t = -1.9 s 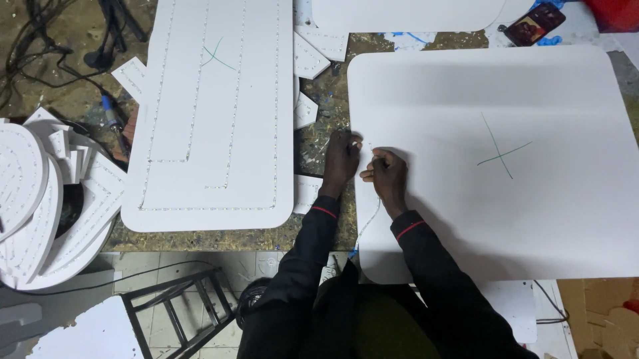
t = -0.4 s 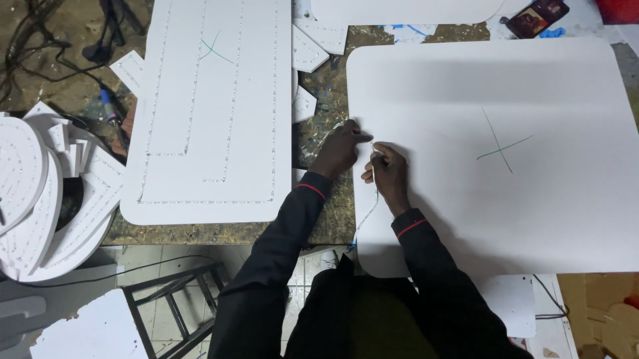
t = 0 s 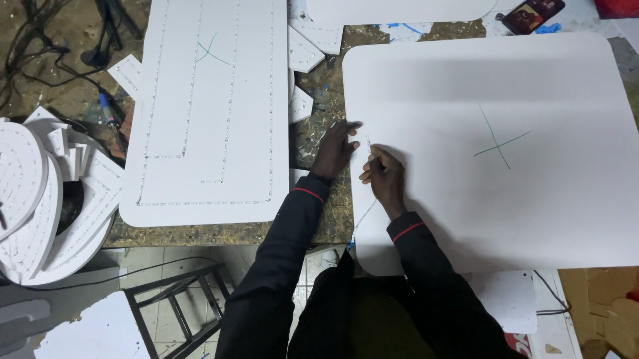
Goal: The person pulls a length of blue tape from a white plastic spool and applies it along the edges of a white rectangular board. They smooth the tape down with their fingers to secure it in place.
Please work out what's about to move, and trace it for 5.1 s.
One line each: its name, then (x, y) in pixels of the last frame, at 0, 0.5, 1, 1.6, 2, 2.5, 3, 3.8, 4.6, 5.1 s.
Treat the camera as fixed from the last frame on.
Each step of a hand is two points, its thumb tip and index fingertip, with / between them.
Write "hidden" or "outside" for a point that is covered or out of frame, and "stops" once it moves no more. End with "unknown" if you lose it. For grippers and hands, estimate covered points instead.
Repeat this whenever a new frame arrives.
left hand: (363, 141)/(363, 123) (355, 147)/(367, 137) (355, 142)/(363, 121) (349, 136)/(358, 122) (359, 143)/(364, 128) (359, 143)/(366, 130) (358, 142)/(365, 128) (360, 143)/(369, 135) stops
right hand: (374, 158)/(370, 149) (374, 159)/(370, 149) (374, 158)/(372, 149) (375, 158)/(372, 148) (377, 156)/(371, 146) (376, 156)/(370, 146) (374, 158)/(367, 146) (373, 157)/(368, 146) (372, 192)/(371, 174) (374, 196)/(371, 180)

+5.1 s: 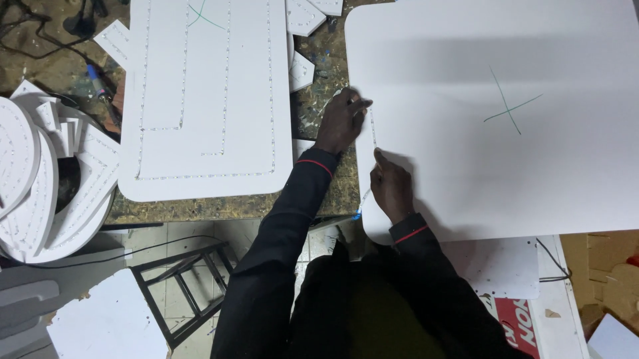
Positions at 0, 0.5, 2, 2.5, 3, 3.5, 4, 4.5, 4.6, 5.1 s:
white LED strip tape with blue backing: (375, 146) (375, 146) (382, 184) (381, 184) (380, 196) (380, 196) (380, 198) (378, 197) (379, 198) (381, 206)
left hand: (363, 111)/(371, 105) (365, 112)/(371, 106) (377, 142)/(375, 116) (372, 139)/(375, 119) (369, 141)/(372, 121) (367, 141)/(372, 121) (369, 143)/(372, 122) (382, 184)/(377, 153) (384, 192)/(378, 159) (387, 207)/(378, 160)
right hand: (380, 167)/(376, 151) (378, 170)/(375, 153) (385, 209)/(383, 188) (385, 214)/(382, 192) (381, 228)/(380, 201) (381, 226)/(381, 202) (382, 228)/(380, 204) (380, 226)/(379, 203) (381, 225)/(379, 203) (385, 229)/(385, 214)

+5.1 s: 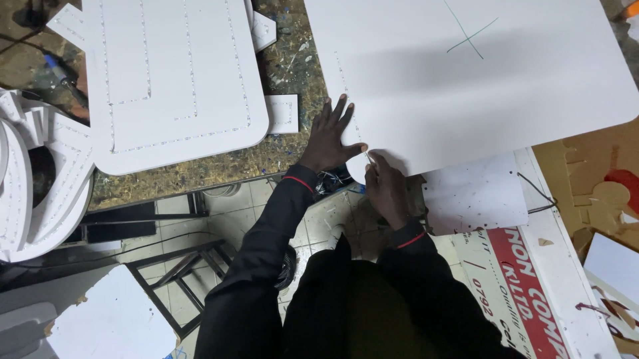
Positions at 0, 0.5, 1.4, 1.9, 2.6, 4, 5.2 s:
white LED strip tape with blue backing: (363, 147) (366, 154) (369, 163) (373, 164) (388, 167) (385, 156) (390, 160)
left hand: (369, 148)/(354, 104) (370, 148)/(354, 109) (373, 159)/(355, 114) (373, 163)/(371, 163) stops
right hand: (370, 165)/(368, 153) (372, 167)/(369, 165) (377, 166)/(380, 168) (378, 164)/(380, 167) (411, 174)/(406, 174) (417, 151)/(406, 155) (423, 158)/(408, 161)

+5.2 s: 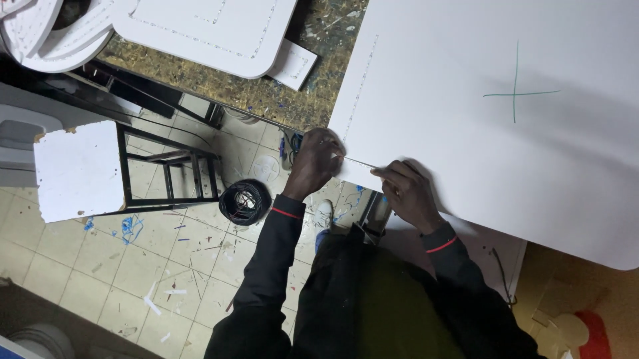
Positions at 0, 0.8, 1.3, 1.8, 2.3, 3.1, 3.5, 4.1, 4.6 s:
white LED strip tape with blue backing: (357, 163) (358, 164) (359, 165) (359, 164) (363, 165) (369, 167) (374, 170) (401, 177) (401, 175)
left hand: (341, 157)/(342, 154) (347, 156)/(332, 136) (351, 154)/(335, 136) (351, 154)/(337, 138) (357, 157)/(335, 138) (361, 156)/(355, 153) (364, 152)/(346, 151) (363, 152)/(345, 146) (359, 149)/(345, 145)
right hand: (385, 179)/(371, 173) (387, 175)/(371, 170) (385, 175)/(370, 174) (382, 171)/(373, 172) (385, 173)/(376, 174) (387, 172)/(378, 166) (392, 176)/(385, 170) (475, 199)/(471, 196) (487, 201)/(484, 199)

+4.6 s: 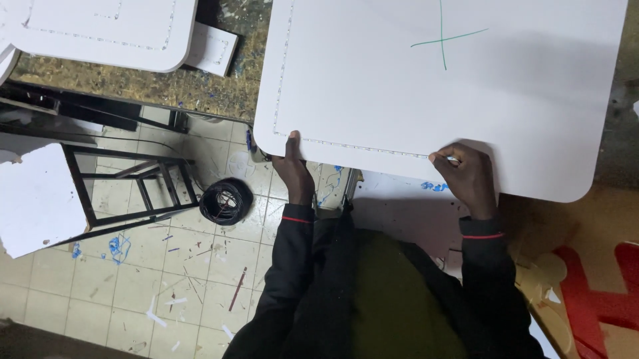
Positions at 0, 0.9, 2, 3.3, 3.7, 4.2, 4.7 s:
white LED strip tape with blue backing: (344, 146) (352, 147) (373, 152) (473, 160) (448, 160) (445, 161) (452, 163)
left hand: (293, 127)/(284, 125) (294, 128)/(283, 126) (420, 149)/(408, 162) (419, 154)/(411, 157) (412, 152)/(405, 159) (430, 177)/(411, 161) (430, 180)/(398, 153)
right hand: (435, 157)/(432, 156) (430, 157)/(433, 156) (424, 158)/(427, 155) outside (490, 172)/(495, 158) (517, 175)/(526, 172) (541, 185)/(538, 182)

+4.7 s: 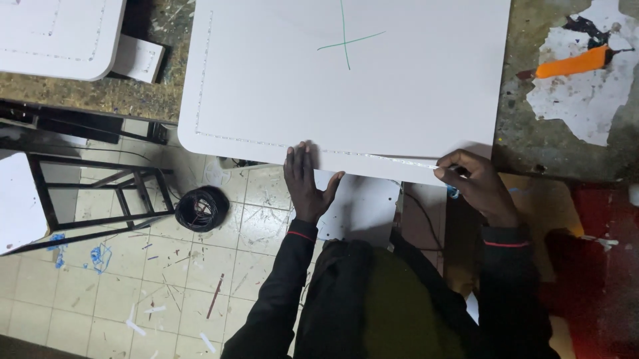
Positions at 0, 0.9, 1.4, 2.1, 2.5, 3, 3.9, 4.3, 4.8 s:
white LED strip tape with blue backing: (359, 155) (354, 157) (352, 157) (358, 155) (358, 155) (357, 154) (379, 154) (390, 158) (391, 160)
left hand: (344, 172)/(309, 147) (342, 172)/(298, 145) (342, 172)/(301, 146) (341, 171)/(301, 146) (340, 171)/(301, 145) (376, 180)/(348, 148) (431, 200)/(430, 158) (426, 198)/(439, 163) (441, 199)/(457, 164)
right hand: (437, 172)/(438, 169) (446, 172)/(449, 174) (436, 166)/(440, 169) (432, 167)/(436, 168) (431, 166)/(436, 167) (433, 163)/(437, 163) (459, 171)/(458, 166) (590, 194)/(587, 178) (475, 182)/(469, 178)

